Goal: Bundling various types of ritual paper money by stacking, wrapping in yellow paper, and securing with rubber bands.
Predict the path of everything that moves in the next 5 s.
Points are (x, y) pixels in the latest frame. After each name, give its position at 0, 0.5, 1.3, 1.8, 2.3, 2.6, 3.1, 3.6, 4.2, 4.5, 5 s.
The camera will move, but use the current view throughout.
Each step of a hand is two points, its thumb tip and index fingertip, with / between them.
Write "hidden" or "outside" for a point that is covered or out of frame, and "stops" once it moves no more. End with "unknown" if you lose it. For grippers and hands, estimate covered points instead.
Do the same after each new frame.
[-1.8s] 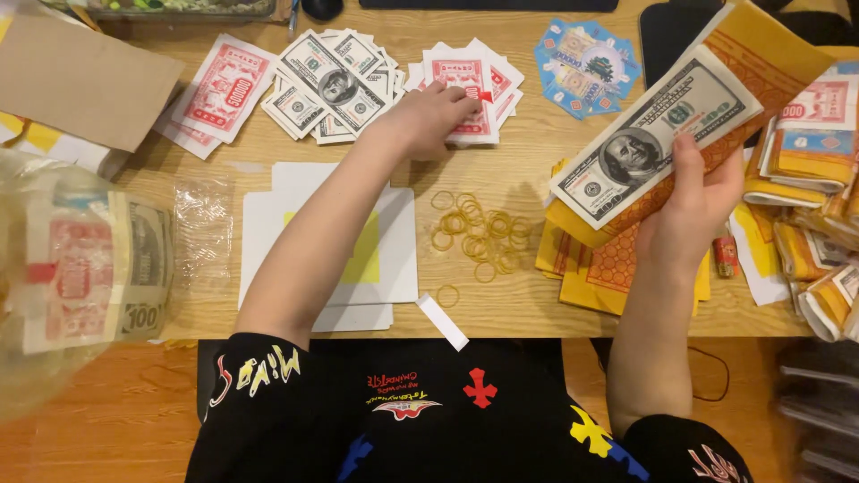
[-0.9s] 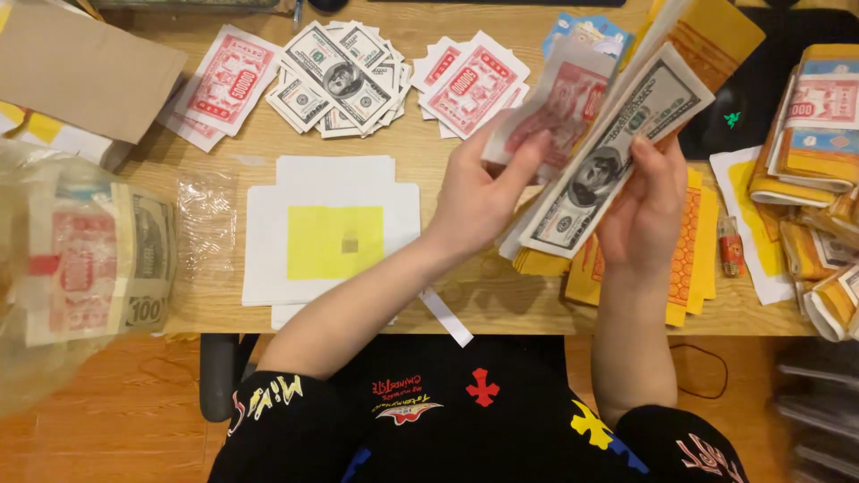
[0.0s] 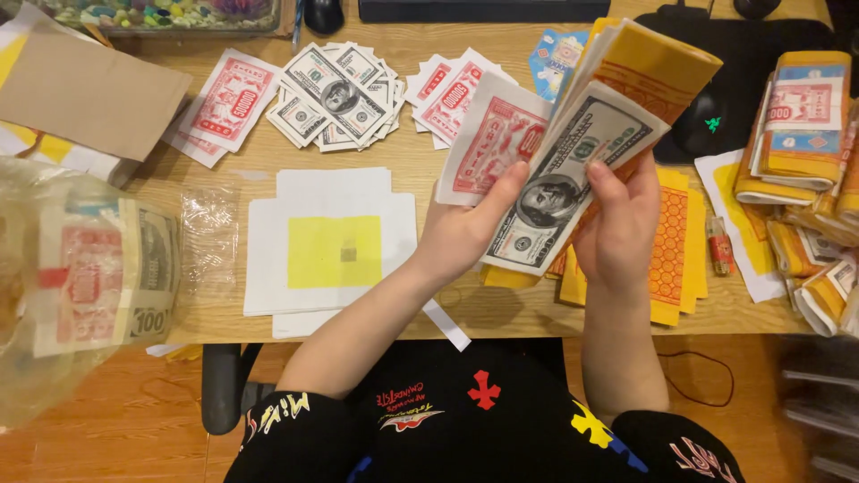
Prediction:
yellow paper bundle with dollar note: (597, 154) (591, 153) (581, 166) (492, 178) (329, 188) (340, 190) (371, 205) (390, 214) (413, 221) (417, 222) (403, 212)
red and white ritual note: (494, 145) (484, 160) (537, 183) (470, 199) (323, 206) (334, 208) (361, 214) (378, 222) (400, 229) (406, 230) (393, 226)
rubber band: hidden hidden hidden hidden hidden hidden hidden hidden (458, 199) (463, 196) (509, 189)
left hand: (523, 175)/(520, 132) (506, 188)/(506, 146) (535, 220)/(515, 145) (482, 186)/(480, 184) (322, 177)/(328, 175) (335, 180)/(342, 180) (368, 191)/(375, 191) (390, 199)/(393, 202) (420, 205)/(417, 211) (425, 209)/(420, 215) (413, 205)/(403, 205)
right hand: (599, 164)/(614, 125) (588, 169)/(610, 130) (566, 173)/(606, 126) (540, 174)/(544, 97) (461, 203)/(455, 192) (435, 199)/(432, 190) (437, 194)/(439, 185) (447, 208)/(448, 198) (444, 206)/(425, 198) (453, 201)/(445, 201) (507, 193)/(496, 142)

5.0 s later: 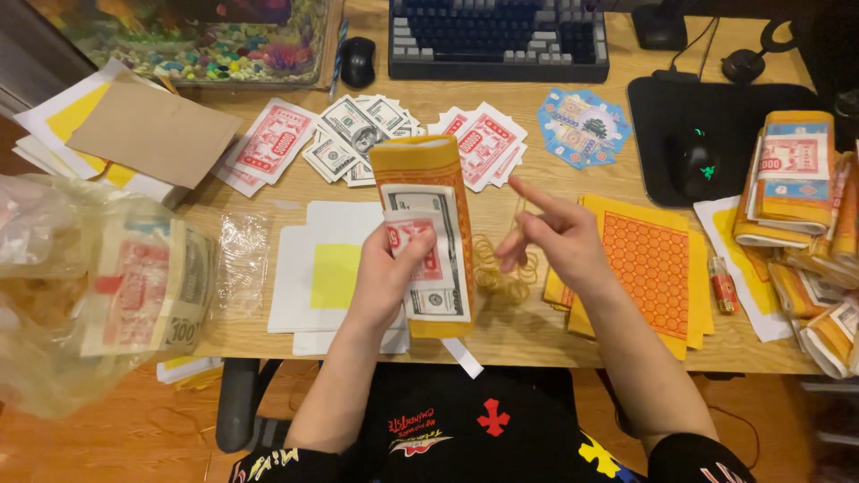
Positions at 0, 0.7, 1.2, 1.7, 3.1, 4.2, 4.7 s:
yellow paper bundle with dollar note: (424, 239) (459, 198) (464, 203) (545, 209) (476, 197) (530, 208) (515, 224)
red and white ritual note: (415, 251) (458, 232) (471, 218) (482, 207) (461, 210) (503, 236) (500, 246)
rubber band: (519, 221) (481, 231) (483, 217) (484, 203) (495, 209) (508, 219) (504, 233)
left hand: (433, 233)/(424, 233) (487, 229)/(462, 231) (485, 233)/(492, 245) (421, 189)/(443, 184) (458, 162)/(480, 159) (530, 232)/(509, 211) (533, 252)/(530, 236)
right hand: (518, 225)/(507, 180) (483, 220)/(512, 146) (487, 220)/(489, 191) (538, 219)/(556, 196) (517, 201)/(517, 202) (575, 166)/(545, 186) (581, 175)/(545, 218)

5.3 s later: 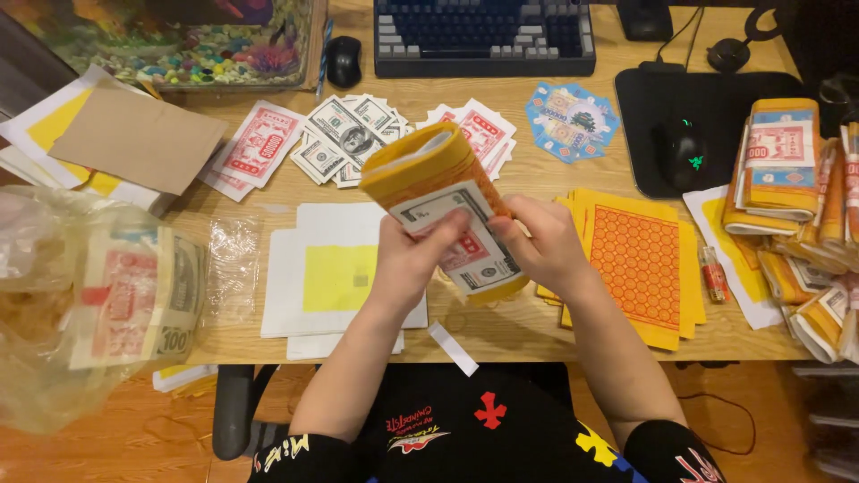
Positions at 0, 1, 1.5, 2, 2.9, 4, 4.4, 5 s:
yellow paper bundle with dollar note: (447, 215) (469, 277) (480, 282) (486, 295) (515, 179) outside outside (831, 126)
red and white ritual note: (456, 244) (473, 296) (469, 292) (479, 308) (495, 198) (781, 132) (794, 134) (810, 135)
left hand: (472, 212)/(465, 198) (487, 250)/(461, 259) (452, 231)/(424, 247) (449, 225)/(406, 251) (477, 228)/(471, 192) (449, 238)/(455, 215) (438, 242)/(449, 233) (417, 259)/(431, 261)
right hand: (489, 217)/(496, 224) (498, 288)/(516, 282) (525, 293)/(555, 295) (557, 309)/(592, 310) (548, 243)/(570, 281) (816, 196)/(795, 198) (855, 157)/outside (735, 174)/(801, 161)

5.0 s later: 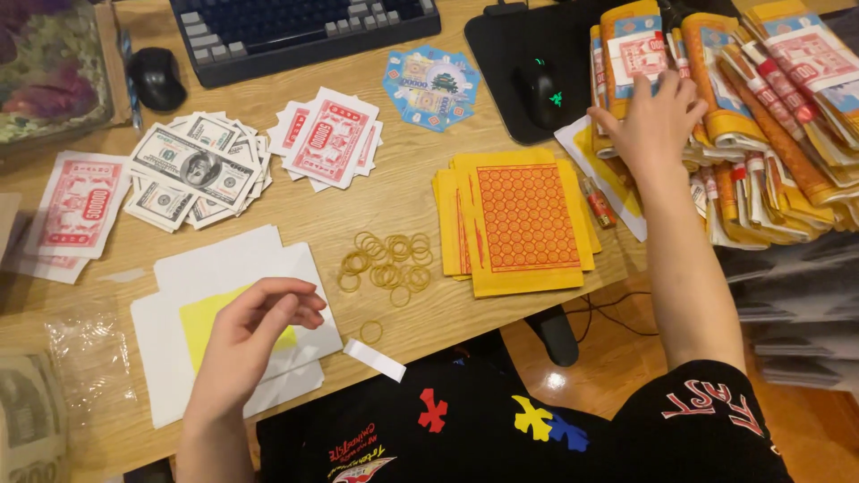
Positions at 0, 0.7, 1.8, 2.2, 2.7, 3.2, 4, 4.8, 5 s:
yellow paper bundle with dollar note: (636, 60) (523, 134) stops
white sheets with yellow square: (235, 329) (237, 327) (242, 326) (234, 336) (192, 303) (421, 238) (404, 235) (397, 273) (402, 222)
yellow sheets with red pattern: (525, 217) (516, 220) (524, 215) (519, 218) (528, 217) (495, 224) (406, 152) (387, 232) (358, 137)
left hand: (293, 299)/(312, 294) (201, 328)/(180, 317) (235, 318)/(227, 283) (215, 322)/(207, 323) (107, 310)/(114, 269) (344, 204)/(355, 210) (330, 213)/(306, 209) (334, 279)/(336, 256) (282, 292)/(283, 234)
right hand: (590, 107)/(641, 82) (535, 199)/(564, 197) (554, 185)/(569, 179) (553, 188)/(549, 172) (551, 190)/(554, 163) (476, 214)/(492, 131) (455, 202)/(450, 158) (435, 243)/(404, 233) (462, 174)/(450, 166)

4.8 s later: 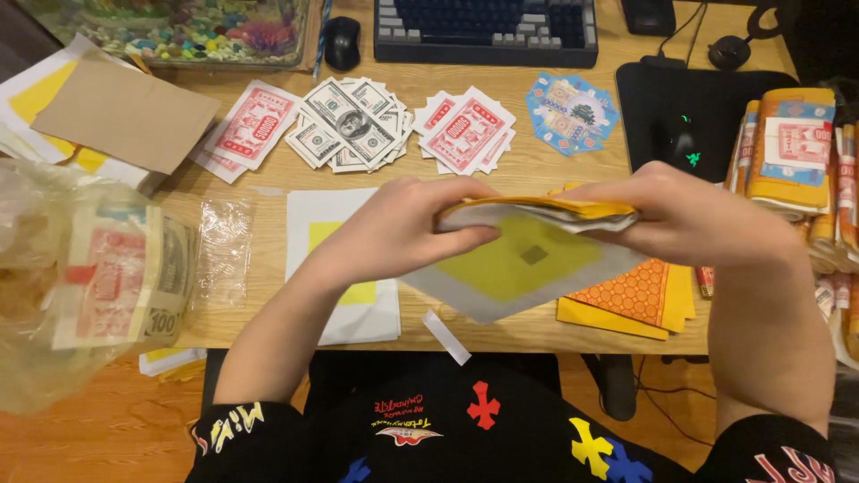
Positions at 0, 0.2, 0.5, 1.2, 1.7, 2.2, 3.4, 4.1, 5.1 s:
white sheets with yellow square: (521, 255) (535, 214) (521, 190) (524, 235) (424, 311) (535, 215) (420, 192) (450, 349) (458, 94)
yellow sheets with red pattern: (550, 208) (549, 123) (526, 98) (530, 180) (561, 275) (492, 247) (404, 235) (423, 254) (471, 184)
blue ritual notes: (570, 113) (570, 113) (570, 113) (570, 113) (570, 113) (570, 113) (557, 101) (432, 161) hidden
left hand: (488, 233)/(490, 217) (437, 231)/(443, 187) (441, 199)/(450, 174) (445, 201)/(461, 174) (435, 244)/(482, 224) (487, 252)/(483, 220) (398, 220)/(409, 209) (419, 230)/(430, 220) (463, 229)/(479, 193)
right hand: (578, 235)/(547, 219) (615, 186)/(600, 177) (603, 195)/(587, 173) (595, 176)/(575, 164) (619, 214)/(601, 230) (547, 191)/(548, 154) (572, 126)/(569, 98) (458, 176)/(438, 175) (480, 214)/(485, 175)

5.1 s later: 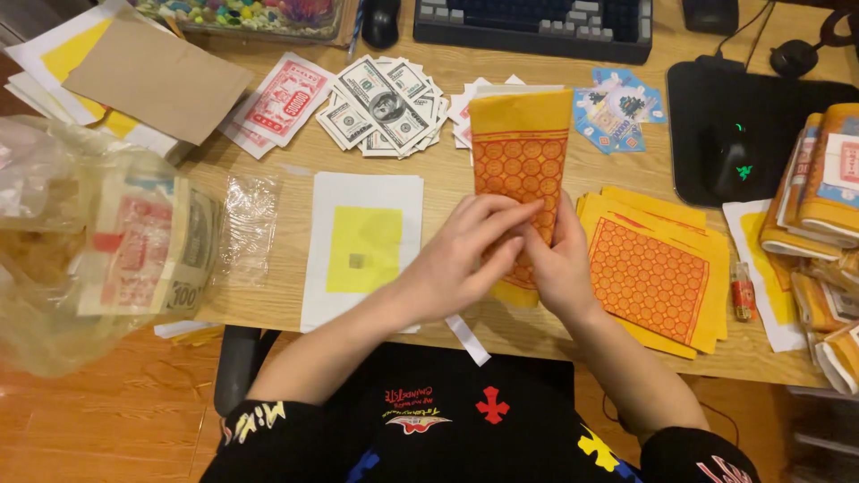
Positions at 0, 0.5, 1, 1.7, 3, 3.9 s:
white sheets with yellow square: (517, 90) (502, 205) (511, 228) (638, 61) hidden (750, 73)
yellow sheets with red pattern: (519, 188) (544, 180) (564, 176) (601, 167) (693, 160) (669, 162)
imitation hundred-dollar notes: (383, 105) (387, 103) (418, 31) (580, 176) (674, 166) (645, 172)
red and white ritual note: (505, 124) (505, 124) (505, 124) (505, 124) (524, 110) (607, 133)
left hand: (510, 237)/(531, 200) (359, 110)/(390, 93) (388, 63)/(391, 71) (574, 203)/(579, 153) (511, 123)/(520, 104) (609, 145)/(586, 125)
right hand: (522, 218)/(532, 178) (542, 197)/(550, 165) (558, 186)/(573, 156) (589, 181)/(612, 147) (685, 167)/(713, 143) (683, 173)/(702, 143)

